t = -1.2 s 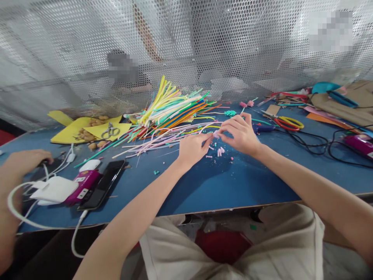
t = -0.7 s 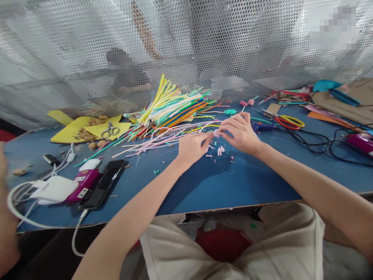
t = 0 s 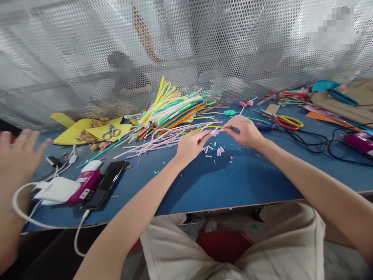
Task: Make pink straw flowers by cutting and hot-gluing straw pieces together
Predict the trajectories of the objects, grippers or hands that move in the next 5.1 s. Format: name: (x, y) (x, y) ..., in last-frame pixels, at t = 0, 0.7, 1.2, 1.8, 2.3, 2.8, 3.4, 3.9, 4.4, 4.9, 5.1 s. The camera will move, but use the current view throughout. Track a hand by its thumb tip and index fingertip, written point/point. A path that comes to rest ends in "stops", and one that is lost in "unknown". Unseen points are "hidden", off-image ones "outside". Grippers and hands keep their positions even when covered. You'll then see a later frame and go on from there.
right hand: (223, 132)/(222, 131) (223, 134)/(220, 134) (223, 134)/(220, 134) (220, 138)/(218, 136) (220, 136)/(217, 136) (220, 137)/(219, 134) (220, 138)/(219, 137) (221, 136)/(219, 136) (221, 140)/(218, 134) (220, 137)/(218, 134) (221, 134)/(221, 133)

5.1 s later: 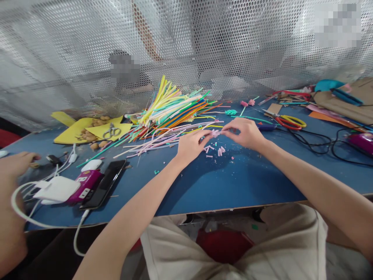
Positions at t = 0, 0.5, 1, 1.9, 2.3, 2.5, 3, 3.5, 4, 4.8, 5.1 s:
left hand: (213, 137)/(212, 133) (215, 141)/(214, 133) (217, 144)/(217, 134) (215, 142)/(216, 136) (215, 141)/(214, 133) (214, 141)/(214, 132) (213, 139)/(214, 134) stops
right hand: (223, 134)/(222, 133) (220, 136)/(221, 136) (220, 137)/(220, 138) (219, 140)/(220, 139) (220, 139)/(220, 138) (220, 138)/(221, 138) (221, 137)/(222, 139) (223, 136)/(223, 140) (222, 137)/(223, 140) (224, 134)/(224, 135) (223, 137)/(219, 134)

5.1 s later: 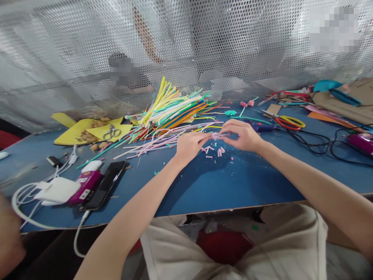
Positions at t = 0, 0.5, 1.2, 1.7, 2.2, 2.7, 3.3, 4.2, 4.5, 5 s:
pink straw flower with stem: (216, 136) (216, 138) (215, 135) (215, 136) (215, 136) (215, 136) (215, 136) (211, 130) (211, 133) (213, 134)
dark blue hot glue gun: (258, 127) (258, 127) (258, 127) (258, 127) (258, 127) (258, 127) (258, 127) (258, 127) (258, 127) (249, 124)

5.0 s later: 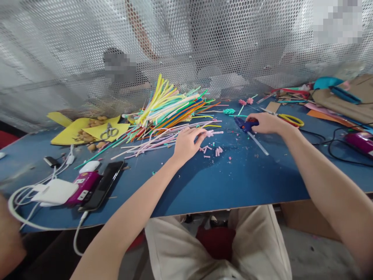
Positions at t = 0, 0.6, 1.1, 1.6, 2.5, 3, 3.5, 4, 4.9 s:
dark blue hot glue gun: (247, 124) (245, 115) (238, 128) (237, 130) (238, 129) (237, 128) (262, 114) (261, 123) (261, 123)
right hand: (253, 128)/(247, 122) (239, 126)/(245, 125) (233, 138)/(244, 134) (231, 137)/(238, 136) (230, 136)/(241, 137) (229, 137)/(243, 137) (260, 119)/(267, 113) (219, 156)/(214, 151) (221, 147)/(220, 150)

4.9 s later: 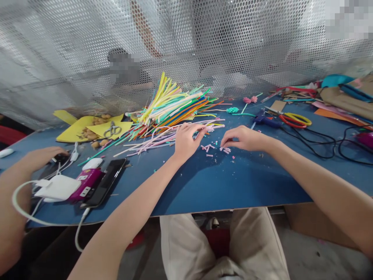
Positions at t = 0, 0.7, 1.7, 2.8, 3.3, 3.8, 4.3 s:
pink straw flower with stem: (210, 128) (212, 129) (215, 132) (214, 131) (214, 132) (216, 133) (216, 133)
small cut pink straw piece: (221, 149) (222, 144) (219, 131) hidden hidden hidden hidden
left hand: (207, 131)/(206, 128) (209, 131)/(208, 129) (211, 134)/(211, 130) (209, 132)/(208, 130) (211, 135)/(210, 130) (213, 137)/(212, 132) (213, 137)/(213, 132)
right hand: (224, 146)/(223, 149) (224, 143)/(224, 147) (227, 132)/(222, 134) (227, 131)/(226, 130) (225, 133)/(223, 120) (223, 132)/(224, 134) (221, 133)/(220, 134)

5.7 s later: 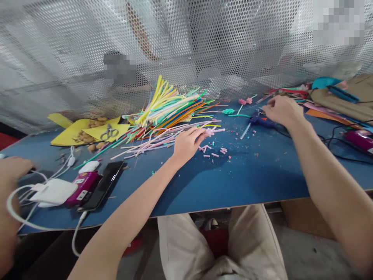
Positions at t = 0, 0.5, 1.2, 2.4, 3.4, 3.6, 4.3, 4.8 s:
scissors with red and yellow handles: hidden (278, 119) (246, 121) (232, 143) (227, 139) stops
left hand: (207, 135)/(206, 132) (207, 134)/(205, 130) (200, 132)/(200, 129) (200, 136)/(203, 134) (202, 139)/(205, 137) stops
right hand: (263, 107)/(267, 108) (276, 116)/(285, 118) (241, 134)/(242, 123) (223, 153)/(231, 141) (222, 154)/(231, 138) stops

